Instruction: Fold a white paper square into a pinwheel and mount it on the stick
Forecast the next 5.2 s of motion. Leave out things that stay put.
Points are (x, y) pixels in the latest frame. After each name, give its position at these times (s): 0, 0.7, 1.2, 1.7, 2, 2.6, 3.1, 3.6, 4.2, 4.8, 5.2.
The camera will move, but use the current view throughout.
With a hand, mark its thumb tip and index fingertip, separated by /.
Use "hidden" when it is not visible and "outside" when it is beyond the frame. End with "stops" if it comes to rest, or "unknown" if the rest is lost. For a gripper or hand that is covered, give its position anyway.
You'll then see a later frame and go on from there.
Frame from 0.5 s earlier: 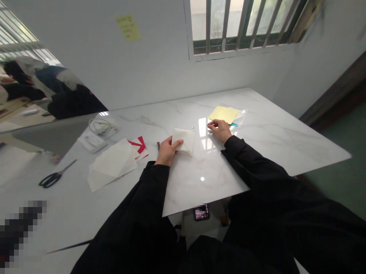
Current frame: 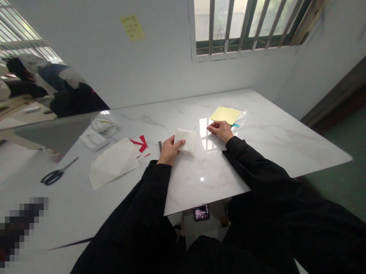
small metal pin: (208, 128) (195, 133) (190, 140) (190, 140) (189, 140) (189, 141) (189, 141) (189, 141) (190, 141) (189, 140) hidden
right hand: (206, 128)/(208, 128) (196, 135)/(198, 135) (188, 141)/(190, 141) (189, 141)/(190, 141) (189, 141)/(190, 140) (189, 141)/(190, 141) (189, 141)/(189, 142) (190, 142)/(189, 142) (189, 142)/(190, 142) (188, 141)/(189, 141) (188, 139)/(191, 136)

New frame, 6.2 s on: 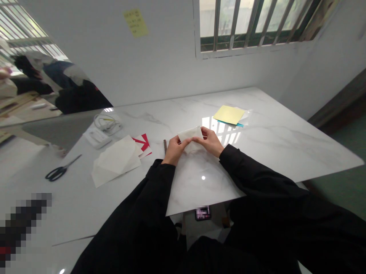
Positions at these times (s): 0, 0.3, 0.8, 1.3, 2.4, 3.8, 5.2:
right hand: (191, 138)/(194, 133) (192, 138)/(194, 131) (192, 139)/(191, 138) (193, 138)/(193, 139) (194, 137)/(195, 139) (194, 139)/(193, 139) (193, 140)/(193, 141)

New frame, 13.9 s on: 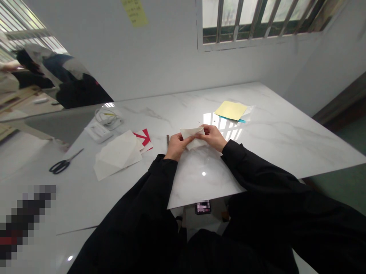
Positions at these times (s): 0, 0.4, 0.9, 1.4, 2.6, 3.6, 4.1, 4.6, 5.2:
folded white paper pinwheel: (194, 137) (193, 137) (193, 138) (193, 136) (196, 133) (198, 131) (201, 130) (207, 122) (207, 123)
brown wooden stick: (168, 140) (168, 140) (168, 140) (168, 140) hidden (170, 177) (173, 180) (191, 177) (192, 178)
left hand: (197, 136)/(194, 134) (197, 136)/(194, 135) (196, 135)/(194, 134) (195, 133)/(192, 132) (175, 125)/(174, 124) (171, 139)/(171, 136) (184, 135)/(181, 131) (181, 137)/(180, 132) (196, 142)/(193, 137)
right hand: (192, 136)/(196, 133) (192, 136)/(197, 133) (192, 136)/(195, 133) (192, 134)/(192, 131) (195, 134)/(196, 133) (199, 131)/(197, 130) (201, 130)/(199, 129) (207, 122)/(205, 123) (207, 122)/(205, 123)

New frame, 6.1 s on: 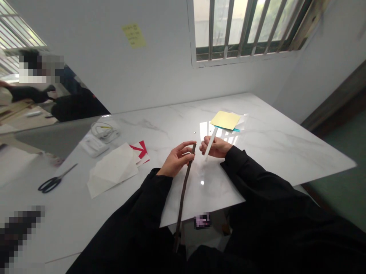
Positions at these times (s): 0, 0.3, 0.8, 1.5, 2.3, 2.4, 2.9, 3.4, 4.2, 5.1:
folded white paper pinwheel: (210, 143) (202, 148) (200, 153) (199, 154) (200, 155) (200, 156) (196, 149) (194, 149) (184, 143) (173, 138)
brown wooden stick: (184, 193) (186, 194) (179, 197) (181, 198) (181, 200) (181, 200) (177, 198) (177, 198) hidden (202, 183)
left hand: (195, 157)/(196, 143) (196, 156)/(195, 143) (195, 154)/(197, 144) (195, 154)/(198, 146) (196, 155)/(199, 147) (196, 155)/(199, 147) (194, 149)/(195, 147) (195, 151)/(194, 146) unknown
right hand: (208, 146)/(207, 146) (203, 148)/(200, 146) (200, 153)/(201, 150) (199, 154)/(200, 150) (199, 154)/(202, 150) (199, 154)/(202, 150) (196, 151)/(195, 146) (195, 151)/(193, 145) (192, 147)/(191, 145) (188, 172)/(188, 175)

